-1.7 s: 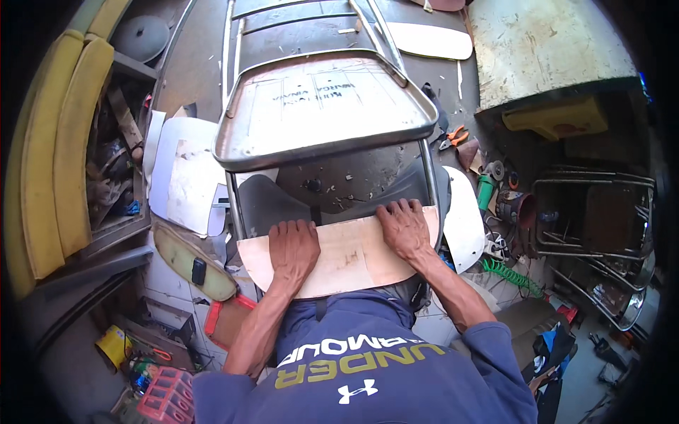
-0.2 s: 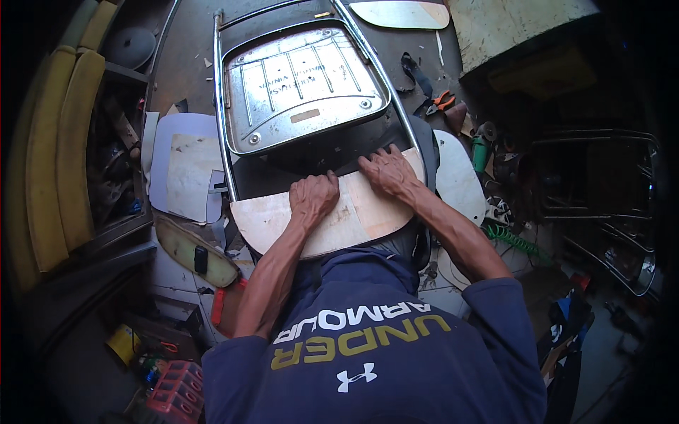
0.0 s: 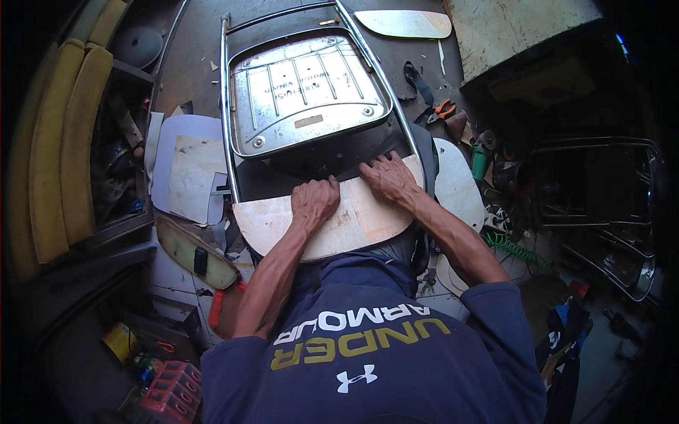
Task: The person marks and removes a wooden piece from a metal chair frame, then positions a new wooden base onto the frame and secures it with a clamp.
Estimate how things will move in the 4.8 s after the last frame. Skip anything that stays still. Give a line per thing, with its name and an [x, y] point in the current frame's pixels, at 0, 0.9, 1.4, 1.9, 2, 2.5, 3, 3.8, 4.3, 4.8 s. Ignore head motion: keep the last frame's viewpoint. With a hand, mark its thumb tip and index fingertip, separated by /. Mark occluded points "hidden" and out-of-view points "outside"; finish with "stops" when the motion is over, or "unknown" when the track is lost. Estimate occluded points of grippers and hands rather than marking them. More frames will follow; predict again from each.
metal folding chair frame: [313, 114] [311, 116] [310, 116] [311, 114] [308, 112] [329, 108] [337, 101] [333, 99] [323, 94] [319, 99]
curved bare plywood panel: [335, 214] [338, 218] [334, 217] [343, 207] [337, 205] [345, 192] [349, 186] [334, 186] [307, 189] [311, 189]
white curved panel with holes: [457, 185] [457, 185] [457, 185] [457, 185] [457, 185] [457, 185] [457, 185] [458, 181] [466, 169] [466, 169]
left hand: [333, 178]/[322, 196] [335, 181]/[327, 199] [333, 179]/[324, 197] [330, 175]/[316, 191] [326, 176]/[310, 192] [340, 163]/[315, 176] [348, 157]/[321, 172] [340, 158]/[311, 169] [319, 160]/[291, 170] [322, 163]/[293, 171]
right hand: [370, 174]/[370, 172] [374, 177]/[373, 172] [387, 167]/[385, 154] [432, 233]/[434, 230] [416, 244]/[418, 242] [409, 238]/[409, 236] [397, 207]/[396, 204] [422, 202]/[443, 192] [400, 203]/[399, 199] [385, 209]/[385, 207]

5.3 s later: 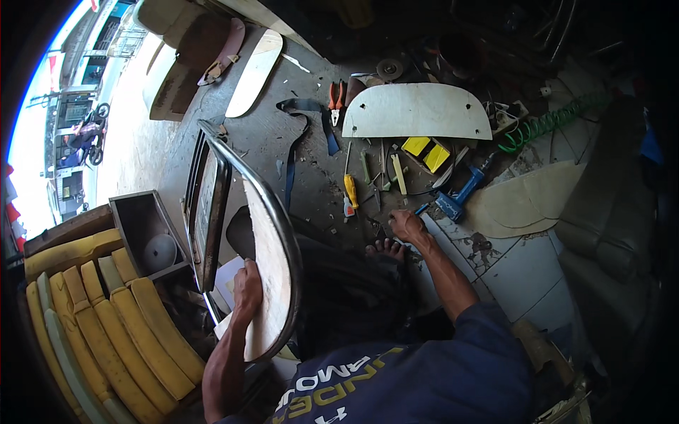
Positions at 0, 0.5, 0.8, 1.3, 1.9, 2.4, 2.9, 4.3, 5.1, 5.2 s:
metal folding chair frame: [215, 217] [154, 228] [203, 248] [177, 201] [192, 201] [198, 201] [232, 206] [273, 215] stops
curved bare plywood panel: [269, 273] [167, 363] [195, 348] [244, 233] [251, 228] [265, 236] [310, 248] [337, 260] stops
red-handled bar clamp: [290, 299] [290, 299] [290, 299] [311, 266] [341, 220] [358, 211] [411, 178] [362, 232] [361, 237] [357, 236]
left hand: [247, 261]/[252, 270] [203, 256]/[207, 261] [199, 255]/[207, 257] [201, 224]/[212, 245] [220, 225]/[223, 238] [231, 230]/[238, 241] [280, 232]/[290, 246] [315, 239]/[318, 240] [321, 236]/[326, 238] [320, 237]/[325, 237]
right hand: [389, 222]/[391, 216] [401, 234]/[402, 229] [352, 256]/[349, 253] [302, 302]/[298, 293] [319, 249]/[323, 238] [348, 231]/[339, 218] [408, 207]/[407, 202] [354, 236]/[356, 230] [335, 239]/[338, 229] [339, 239]/[342, 230]

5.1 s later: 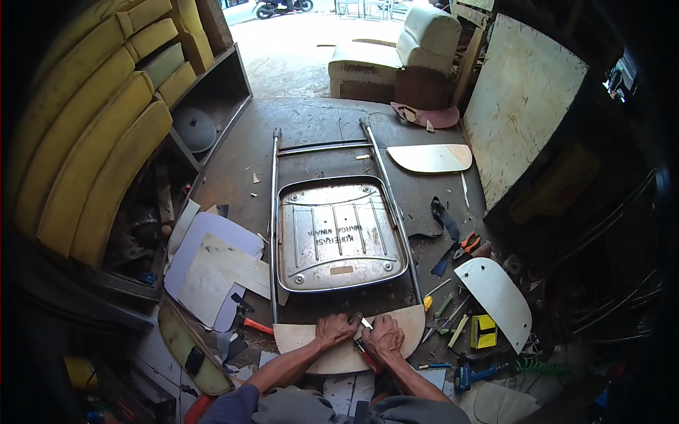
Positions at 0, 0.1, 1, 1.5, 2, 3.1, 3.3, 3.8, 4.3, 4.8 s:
red-handled bar clamp: [366, 341] [365, 337] [398, 334] [378, 308] [362, 327] [357, 314] stops
right hand: [368, 330]/[376, 325] [371, 334]/[379, 328] [409, 336]/[411, 324] [377, 308]/[381, 307] [356, 319]/[365, 322] [362, 331]/[371, 324] [366, 331]/[379, 324] [361, 332]/[373, 322] [364, 326]/[374, 320] [371, 325]/[376, 314]

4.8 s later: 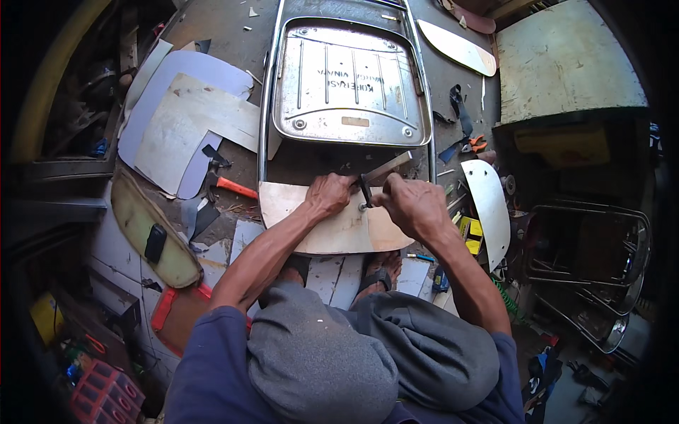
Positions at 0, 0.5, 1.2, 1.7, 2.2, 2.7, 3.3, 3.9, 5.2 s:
right hand: [388, 197]/[394, 185] [388, 201]/[401, 204] [380, 199]/[395, 200] [376, 198]/[392, 201] [381, 196]/[393, 194] [387, 201]/[387, 193] [391, 197]/[387, 182] [390, 200]/[391, 184] [391, 198]/[386, 187]

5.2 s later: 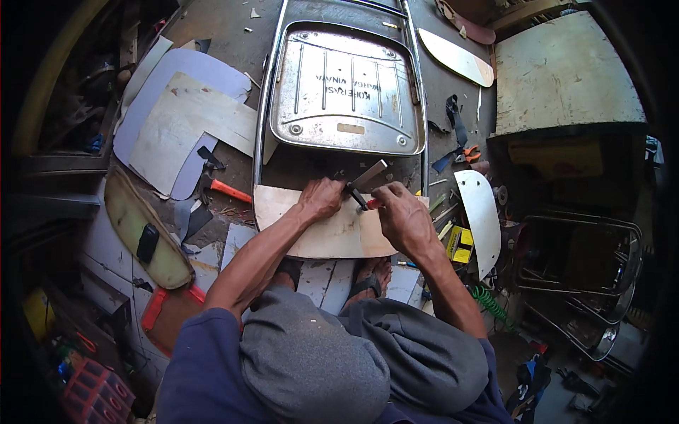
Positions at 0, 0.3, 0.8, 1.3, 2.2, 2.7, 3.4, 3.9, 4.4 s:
right hand: [383, 207]/[378, 195] [387, 207]/[382, 197] [389, 211]/[383, 195] [389, 207]/[393, 200] [382, 201]/[386, 194] [377, 202]/[392, 195] [378, 202]/[393, 198] stops

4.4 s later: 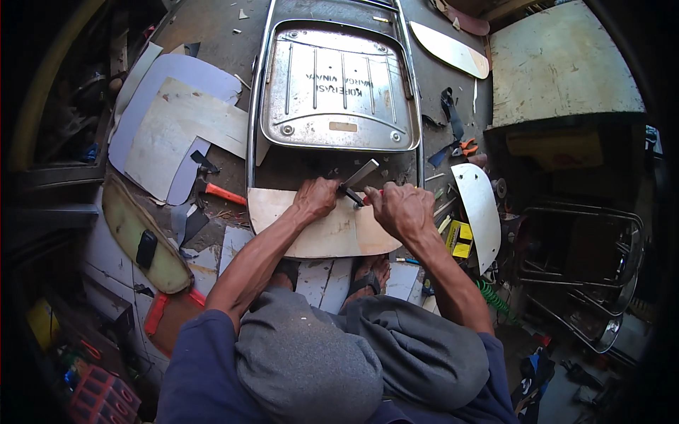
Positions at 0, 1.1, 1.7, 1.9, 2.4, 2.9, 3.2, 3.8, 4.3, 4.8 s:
red-handled bar clamp: [354, 188] [355, 188] [353, 186] [356, 187] [355, 187] [356, 184] [353, 186] [365, 183] [358, 189] [370, 183]
left hand: [334, 190]/[338, 188] [334, 192]/[337, 190] [337, 194]/[334, 184] [316, 192]/[294, 197] [313, 191]/[289, 199] [312, 189]/[291, 199] [312, 189]/[294, 198] [320, 192]/[306, 199] stops
right hand: [375, 197]/[390, 201] [372, 195]/[387, 198] [369, 199]/[383, 195] [371, 201]/[381, 193] [373, 200]/[377, 185] [359, 196]/[370, 187] [371, 200]/[380, 208] [360, 190]/[365, 189] [358, 182]/[362, 182] [352, 210]/[357, 204]

